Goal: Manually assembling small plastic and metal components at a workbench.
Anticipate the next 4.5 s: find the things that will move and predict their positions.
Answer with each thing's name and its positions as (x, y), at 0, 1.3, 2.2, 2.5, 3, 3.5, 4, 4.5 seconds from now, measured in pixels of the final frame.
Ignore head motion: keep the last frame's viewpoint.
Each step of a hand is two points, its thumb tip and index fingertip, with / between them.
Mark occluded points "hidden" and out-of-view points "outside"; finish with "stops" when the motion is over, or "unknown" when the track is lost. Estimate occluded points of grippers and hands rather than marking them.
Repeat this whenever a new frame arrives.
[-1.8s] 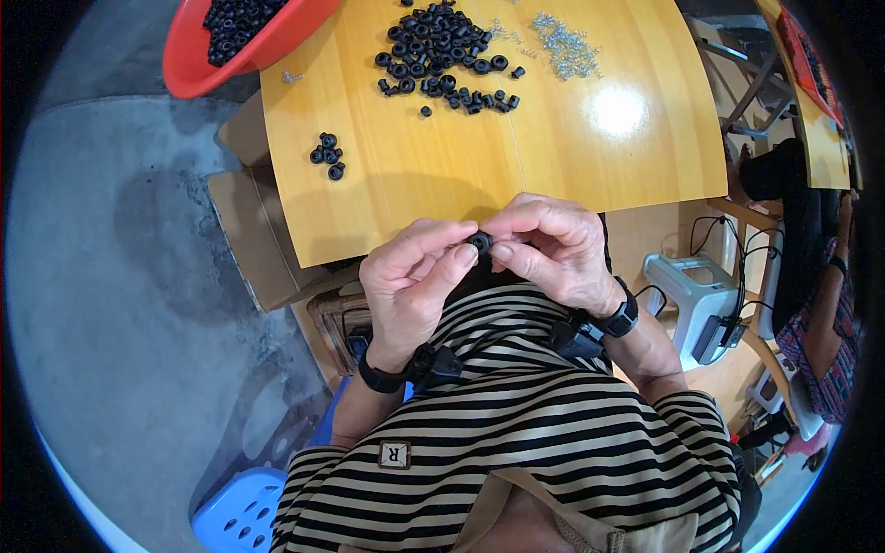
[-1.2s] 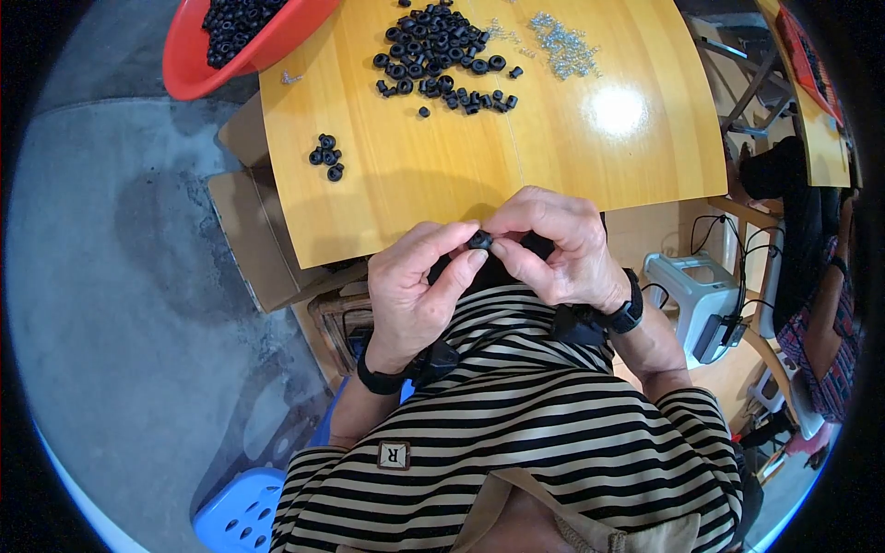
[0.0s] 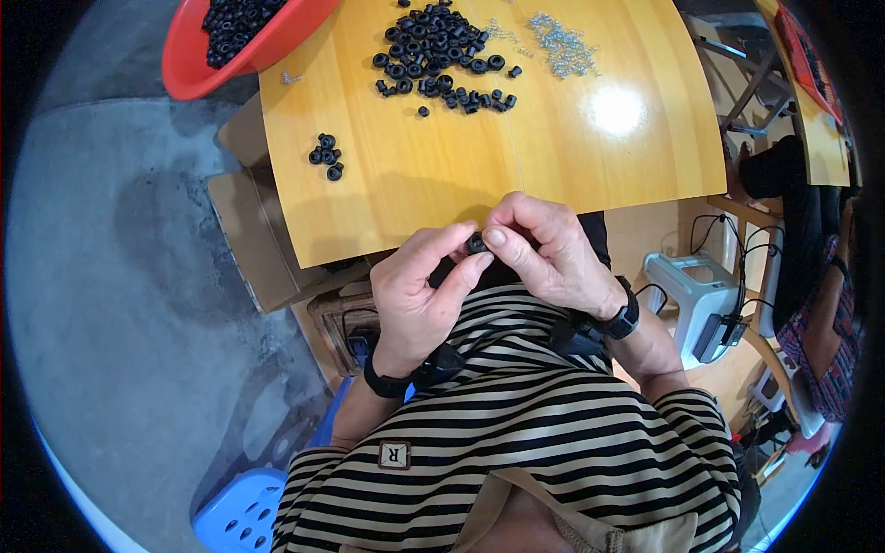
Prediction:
left hand: (483, 257)/(472, 225) (477, 256)/(475, 228) (466, 239)/(465, 213) (469, 241)/(466, 217) (480, 245)/(481, 220) (479, 244)/(477, 223) stops
right hand: (487, 236)/(493, 238) (483, 228)/(499, 249) (495, 237)/(485, 221) (494, 234)/(490, 224) (504, 241)/(500, 235) (502, 244)/(500, 236) (515, 223)/(513, 227) (502, 247)/(497, 240)

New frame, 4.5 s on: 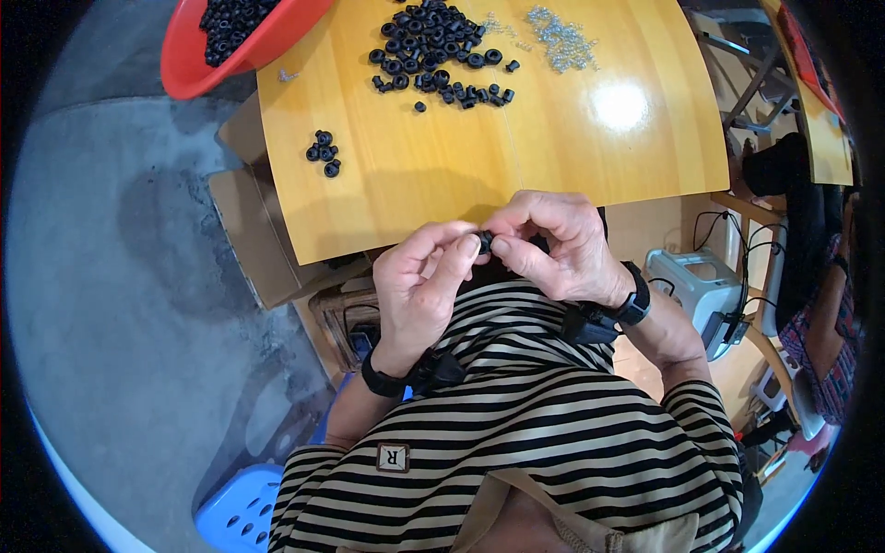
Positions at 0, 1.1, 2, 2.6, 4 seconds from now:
left hand: (470, 244)/(474, 228) (488, 269)/(483, 233) (466, 257)/(461, 221) (482, 267)/(476, 239) (467, 252)/(471, 225)
right hand: (499, 244)/(494, 237) (501, 239)/(482, 263) (499, 247)/(490, 225) (502, 244)/(490, 240) (485, 253)/(485, 242)

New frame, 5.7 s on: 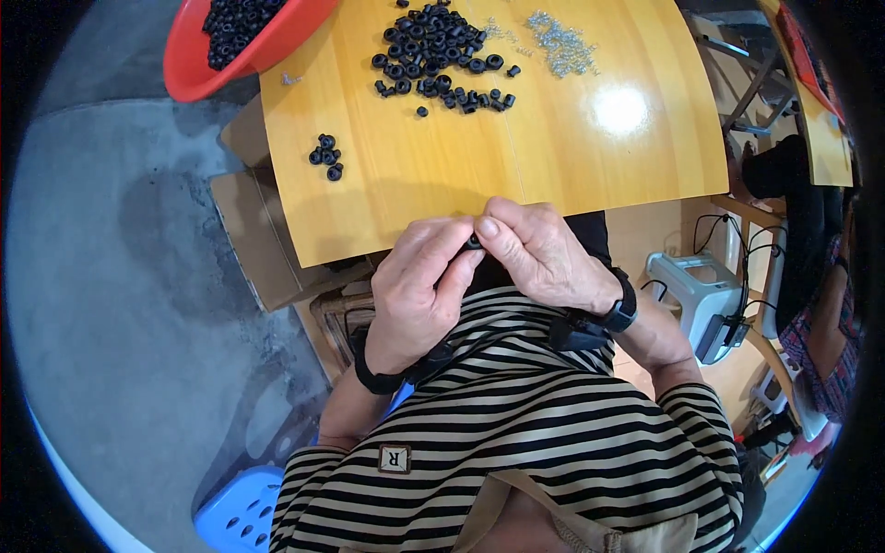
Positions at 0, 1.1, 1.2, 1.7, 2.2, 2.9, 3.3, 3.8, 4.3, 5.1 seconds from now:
small round black plastic part: (473, 242) (464, 233) (462, 232) (471, 238) (460, 255) (473, 251) (476, 281) (490, 319) (487, 358) (496, 367)
left hand: (471, 251)/(472, 225) (459, 238)/(471, 221) (450, 236)/(465, 219) (463, 247)/(465, 226) (458, 258)/(465, 243) (468, 262)/(469, 234) (471, 289)/(473, 268) (482, 324)/(485, 311) (481, 363)/(484, 354) (489, 371)/(496, 367)
right hand: (482, 227)/(490, 243) (469, 237)/(487, 242) (479, 233)/(486, 229) (490, 238)/(483, 234) (480, 256)/(472, 255) (498, 258)/(484, 244) (492, 276)/(487, 273) (502, 314)/(498, 313) (510, 346)/(500, 346) (514, 363)/(501, 360)

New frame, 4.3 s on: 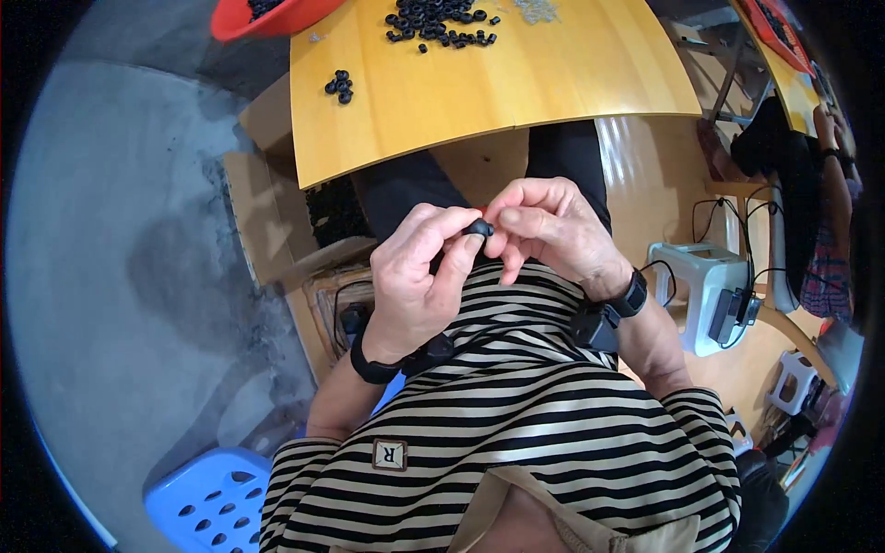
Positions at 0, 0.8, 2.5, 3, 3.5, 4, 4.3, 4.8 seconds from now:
small round black plastic part: (478, 229) (491, 261) (472, 234) (484, 249) (490, 266) stops
left hand: (472, 236)/(475, 216) (483, 269)/(490, 248) (472, 249)/(470, 216) (478, 262)/(484, 234) (484, 277)/(490, 249) (492, 272)/(491, 242) (485, 273)/(488, 247) (495, 281)/(492, 247)
right hand: (503, 216)/(493, 219) (511, 257)/(497, 259) (492, 242)/(488, 232) (496, 247)/(486, 252) (511, 266)/(511, 269) (507, 258)/(515, 275) (499, 259)/(509, 270) (504, 241)/(492, 268)

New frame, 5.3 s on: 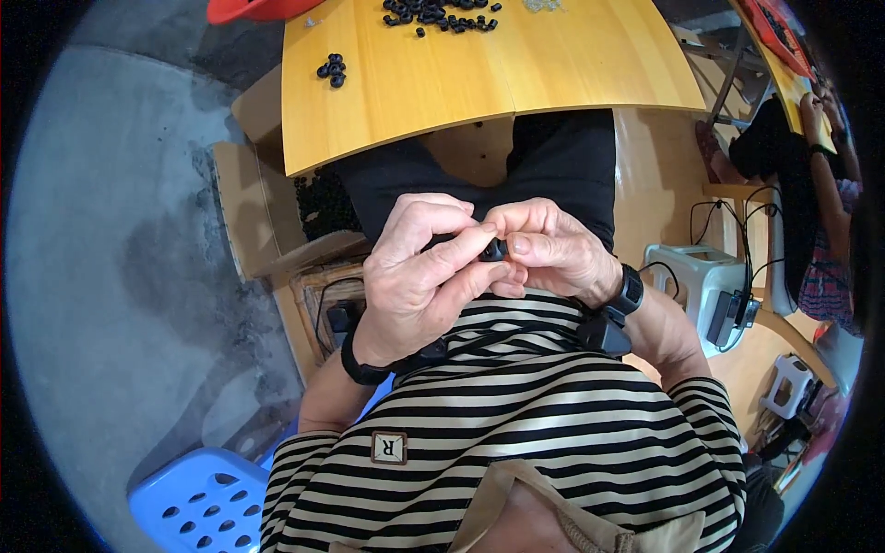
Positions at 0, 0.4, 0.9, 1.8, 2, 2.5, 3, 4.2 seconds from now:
small round black plastic part: (494, 250) (483, 247) (485, 239) (479, 210) (476, 208) (491, 234) (494, 236) (474, 208)
left hand: (497, 265)/(497, 228) (491, 264)/(479, 232) (490, 249)/(486, 221) (483, 224)/(482, 193) (476, 227)/(476, 191) (487, 246)/(488, 220) (476, 251)/(489, 224) (465, 222)/(465, 198)
right hand: (516, 234)/(502, 255) (502, 249)/(488, 213) (490, 227)/(505, 241) (499, 211)/(503, 215) (497, 216)/(492, 202) (507, 235)/(493, 236) (508, 236)/(502, 232) (500, 199)/(489, 195)

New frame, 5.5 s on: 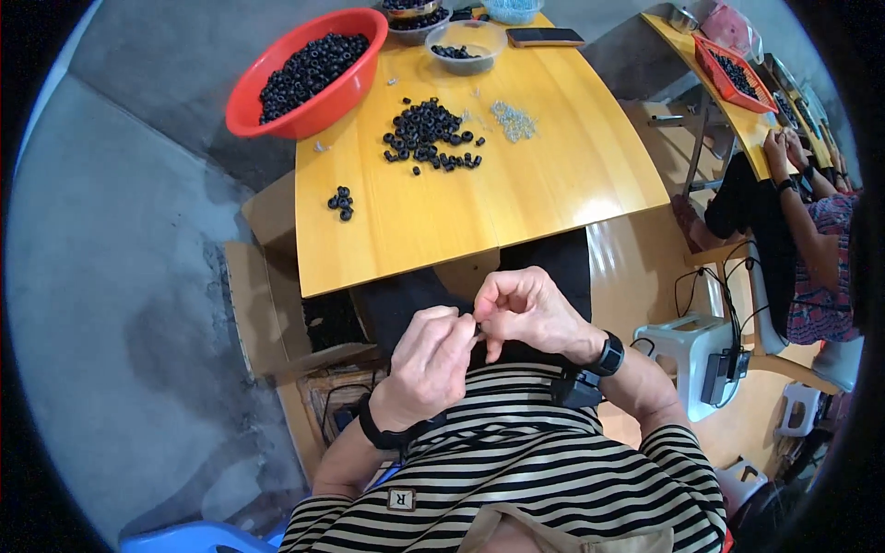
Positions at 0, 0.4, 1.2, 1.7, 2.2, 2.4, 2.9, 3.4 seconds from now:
small round black plastic part: (477, 329) (479, 326) (431, 302) (460, 304) (457, 303) (456, 303) (457, 303) (443, 305)
left hand: (466, 338)/(471, 316) (464, 337)/(476, 318) (429, 309)/(427, 300) (457, 308)/(454, 301) (457, 305)/(456, 295) (457, 306)/(454, 294) (446, 309)/(456, 293) (443, 315)/(444, 296)
right hand: (484, 324)/(484, 324) (485, 328)/(484, 324) (746, 197)/(767, 186) (786, 252)/(807, 235) (779, 181)/(788, 173) (778, 182)/(788, 177) (771, 188)/(781, 183) (761, 184)/(768, 175)

